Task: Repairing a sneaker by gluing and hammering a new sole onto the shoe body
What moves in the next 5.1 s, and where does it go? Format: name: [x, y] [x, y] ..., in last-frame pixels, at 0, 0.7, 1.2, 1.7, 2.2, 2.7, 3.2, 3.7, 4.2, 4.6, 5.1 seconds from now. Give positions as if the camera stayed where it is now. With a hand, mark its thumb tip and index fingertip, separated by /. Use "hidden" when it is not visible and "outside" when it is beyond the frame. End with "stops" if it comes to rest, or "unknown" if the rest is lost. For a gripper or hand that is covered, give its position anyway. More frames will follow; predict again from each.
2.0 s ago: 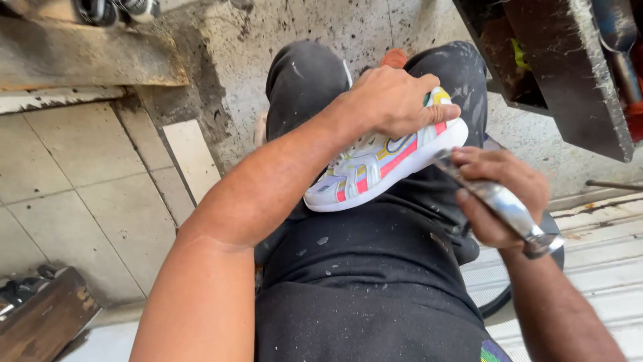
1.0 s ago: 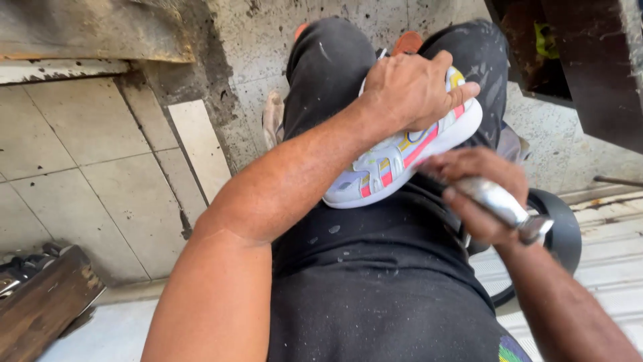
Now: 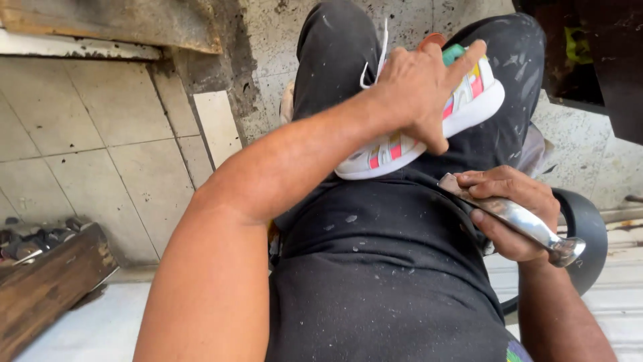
white sneaker with pink and yellow stripes: [422, 123] [417, 124] [414, 123] [414, 124] [416, 120] [416, 120] [420, 122] [411, 115] [440, 93] [466, 82] [469, 75]
steel cobbler's hammer: [510, 215] [500, 157] [482, 152] [473, 165] [440, 188] [427, 202] [422, 214] [478, 217] [614, 235] outside [599, 170]
left hand: [444, 154]/[482, 41] [446, 124]/[429, 43] [443, 121]/[432, 42] [446, 124]/[431, 41] [441, 122]/[431, 39] [448, 121]/[429, 36] [450, 114]/[429, 38] [438, 105]/[410, 35] [413, 176]/[449, 110] [509, 164]/[528, 85] [488, 121]/[517, 76]
right hand: [472, 211]/[473, 196] [469, 164]/[462, 148] [446, 154]/[444, 143] [435, 162]/[434, 153] [410, 180]/[408, 170] [399, 189]/[401, 180] [394, 203]/[396, 192] [437, 209]/[438, 183] [572, 220]/[588, 190] [605, 203]/outside [577, 180]/[576, 148]

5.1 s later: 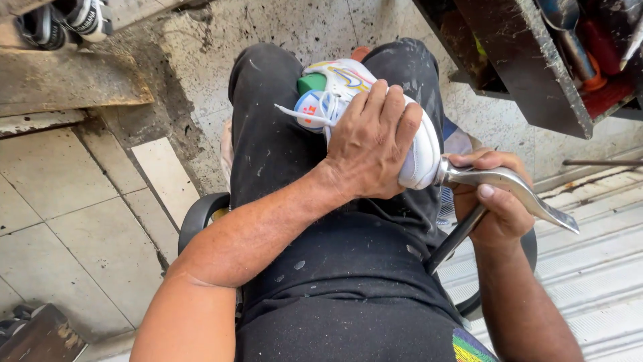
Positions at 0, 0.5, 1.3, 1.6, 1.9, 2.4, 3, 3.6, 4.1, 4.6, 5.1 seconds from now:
white sneaker with pink and yellow stripes: [372, 113] [383, 111] [366, 149] [364, 150] [363, 145] [378, 146] [369, 135] [374, 130] [372, 143] [369, 145] [368, 139]
steel cobbler's hammer: [502, 183] [536, 161] [533, 168] [538, 121] [525, 150] [518, 177] [488, 180] [470, 191] [527, 144] [521, 137] [521, 137]
left hand: [401, 151]/[412, 110] [426, 165]/[424, 92] [424, 195]/[411, 131] [424, 196]/[409, 133] [424, 191]/[408, 127] [415, 206]/[420, 113] [397, 165]/[402, 105] [405, 155]/[406, 100] [400, 157]/[408, 114] stops
right hand: [487, 195]/[479, 165] [506, 166]/[509, 134] [469, 165]/[465, 145] [474, 147]/[447, 134] [469, 155]/[459, 133] [495, 187]/[499, 155] [452, 155]/[444, 137] [436, 170]/[430, 154] [494, 149]/[496, 119] [478, 129]/[453, 119] [473, 130]/[467, 111]

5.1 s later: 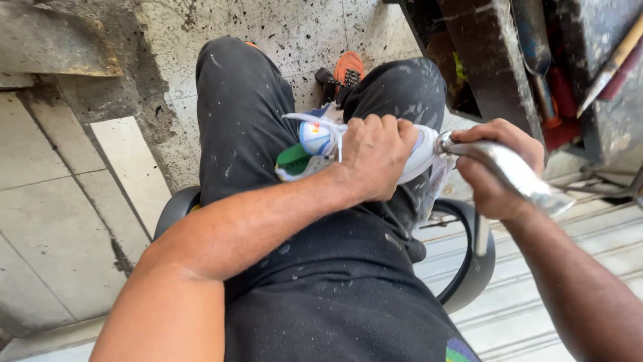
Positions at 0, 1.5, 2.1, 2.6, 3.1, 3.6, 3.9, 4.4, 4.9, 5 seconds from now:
white sneaker with pink and yellow stripes: [360, 149] [359, 143] [366, 144] [369, 168] [361, 166] [368, 164] [368, 169] [368, 165] [367, 163] [369, 168]
steel cobbler's hammer: [502, 169] [457, 155] [461, 147] [487, 182] [480, 157] [503, 93] [495, 78] [509, 103] [505, 138] [485, 158]
left hand: [384, 170]/[399, 128] [384, 186]/[393, 181] [389, 176]/[399, 175] [401, 198]/[402, 126] [388, 184]/[389, 104] [385, 189]/[396, 113] [387, 196]/[394, 121] [385, 193]/[396, 120] [384, 185]/[396, 114] [381, 181]/[395, 114]
right hand: [461, 157]/[459, 139] [424, 166]/[416, 156] [436, 156]/[428, 142] [468, 186]/[468, 161] [442, 156]/[440, 134] [471, 105]/[462, 86] [449, 109]/[438, 96] [465, 113]/[456, 106] [454, 140]/[450, 128] [439, 152]/[437, 137]

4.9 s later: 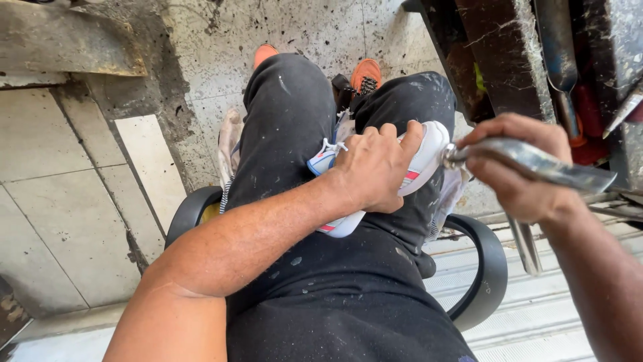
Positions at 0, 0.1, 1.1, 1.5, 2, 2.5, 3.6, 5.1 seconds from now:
white sneaker with pink and yellow stripes: [380, 176] [382, 181] [375, 178] [373, 178] [358, 189] [346, 191] [333, 190] [336, 186]
steel cobbler's hammer: [524, 161] [502, 180] [398, 249] [398, 249] [508, 247] [448, 234] [446, 167] [380, 239]
left hand: [396, 199]/[411, 129] [393, 195]/[411, 128] [419, 149]/[412, 107] [415, 153]/[406, 108] [394, 131]/[369, 149] [394, 146]/[367, 142] [377, 136]/[354, 137] [376, 143]/[349, 152]
right hand: [470, 160]/[467, 147] [454, 171]/[452, 156] [386, 221]/[386, 214] [378, 225]/[378, 212] [482, 230]/[487, 237] [416, 225]/[422, 208] [404, 172]/[404, 158] [347, 240]/[345, 229]

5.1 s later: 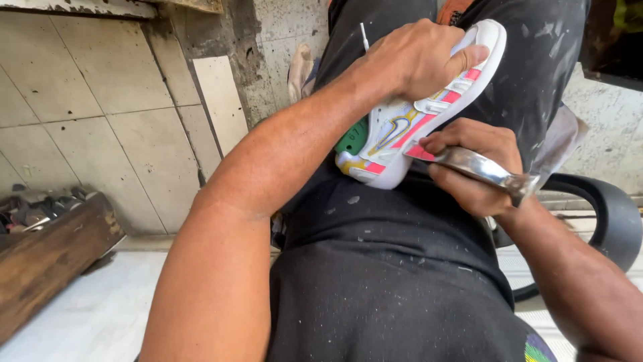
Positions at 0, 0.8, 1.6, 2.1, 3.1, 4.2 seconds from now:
white sneaker with pink and yellow stripes: [420, 109] [427, 90] [465, 61] [450, 63] [459, 55] [477, 34]
steel cobbler's hammer: [472, 166] [543, 213] [534, 169] [613, 86] [542, 111] [522, 32]
left hand: [485, 48]/[442, 68] [463, 93]/[478, 22] [449, 101]/[528, 9] [437, 82]/[499, 10] [440, 84]/outside [411, 33]/[422, 15]
right hand: [430, 166]/[429, 153] [490, 201]/[497, 186] [511, 186]/[509, 188] [609, 112]/[587, 109] [518, 127]/[516, 127] [523, 75]/[538, 72]

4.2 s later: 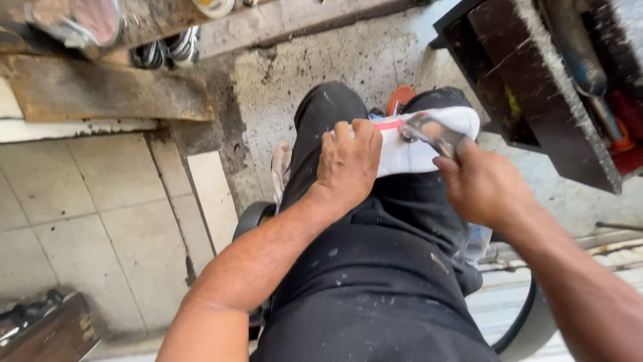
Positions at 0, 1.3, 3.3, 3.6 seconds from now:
white sneaker with pink and yellow stripes: [402, 143] [407, 132] [389, 144] [395, 141]
steel cobbler's hammer: [434, 137] [551, 155] [404, 93] [431, 129]
left hand: [358, 144]/[363, 133] [358, 160]/[376, 130] [358, 176]/[356, 118] [367, 174]/[356, 110]
right hand: [442, 165]/[453, 161] [505, 186]/[506, 194] [414, 144]/[428, 155] [377, 139]/[388, 133]

